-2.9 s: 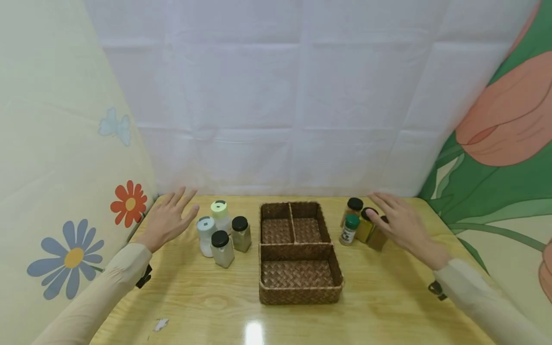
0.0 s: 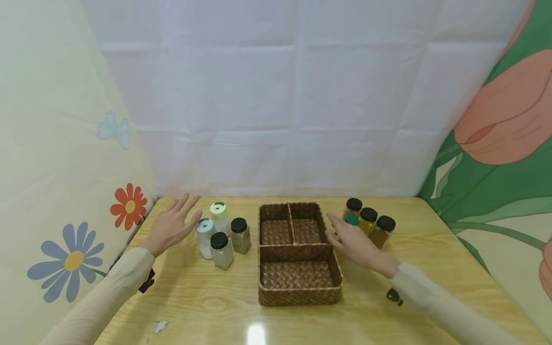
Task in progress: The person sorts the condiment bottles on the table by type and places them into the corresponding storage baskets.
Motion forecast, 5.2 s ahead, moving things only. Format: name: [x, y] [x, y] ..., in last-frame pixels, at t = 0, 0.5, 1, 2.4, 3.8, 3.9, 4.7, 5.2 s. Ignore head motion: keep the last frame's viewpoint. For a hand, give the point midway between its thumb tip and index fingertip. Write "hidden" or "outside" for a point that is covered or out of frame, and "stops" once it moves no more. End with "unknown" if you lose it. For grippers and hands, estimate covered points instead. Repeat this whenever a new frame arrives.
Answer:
left hand: [211, 205] [212, 206] [214, 206] [220, 219] [222, 225] stops
right hand: [337, 223] [334, 224] [334, 225] [334, 231] [336, 239] stops

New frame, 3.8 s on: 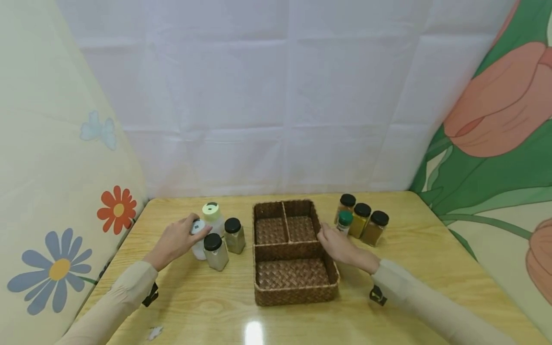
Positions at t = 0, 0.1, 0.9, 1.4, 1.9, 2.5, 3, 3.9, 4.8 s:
white shaker bottle with blue cap: [199, 241] [199, 241] [200, 241] [200, 240] [200, 240] [198, 240] [197, 237] [194, 232] [194, 225]
left hand: [216, 226] [216, 226] [217, 226] [217, 225] [217, 226] [214, 223] [211, 221] [207, 214] [203, 205]

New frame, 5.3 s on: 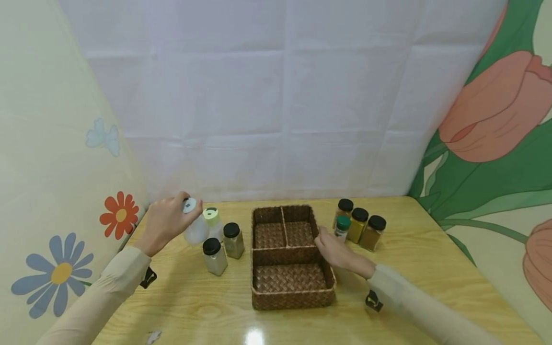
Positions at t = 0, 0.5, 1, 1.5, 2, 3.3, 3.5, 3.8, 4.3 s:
white shaker bottle with blue cap: [195, 223] [199, 218] [204, 216] [210, 216] [215, 217] [235, 208] [238, 207] [246, 205] [257, 207]
left hand: [206, 204] [210, 201] [215, 199] [222, 197] [229, 199] [249, 192] [253, 190] [262, 188] [275, 193]

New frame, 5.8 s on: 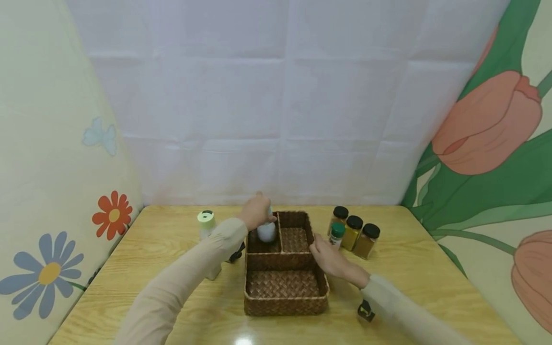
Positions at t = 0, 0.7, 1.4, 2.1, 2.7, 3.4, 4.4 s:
left hand: [283, 220] [284, 220] [283, 217] [284, 215] [284, 211] [280, 210] [265, 211]

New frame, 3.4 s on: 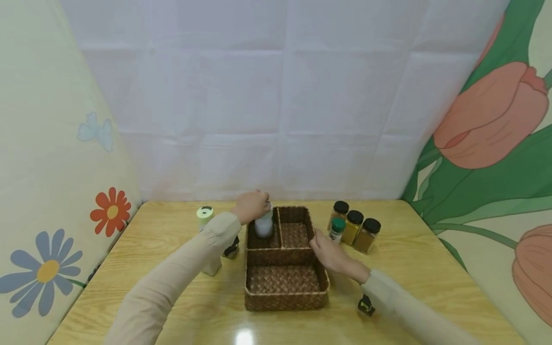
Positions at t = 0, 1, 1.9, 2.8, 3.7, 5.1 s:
left hand: [280, 206] [265, 207] [252, 208] [233, 209] [223, 217] [227, 215]

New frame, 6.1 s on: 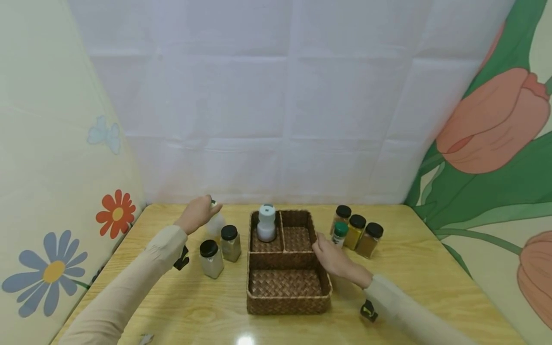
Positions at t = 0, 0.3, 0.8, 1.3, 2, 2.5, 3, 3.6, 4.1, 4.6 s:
white shaker bottle with yellow-green cap: [214, 218] [215, 214] [215, 210] [220, 204] [228, 201] [233, 203] [241, 206] [247, 210] [252, 213] [258, 220]
left hand: [227, 209] [228, 205] [228, 199] [232, 194] [240, 188] [246, 192] [254, 192] [260, 198] [266, 201] [273, 207]

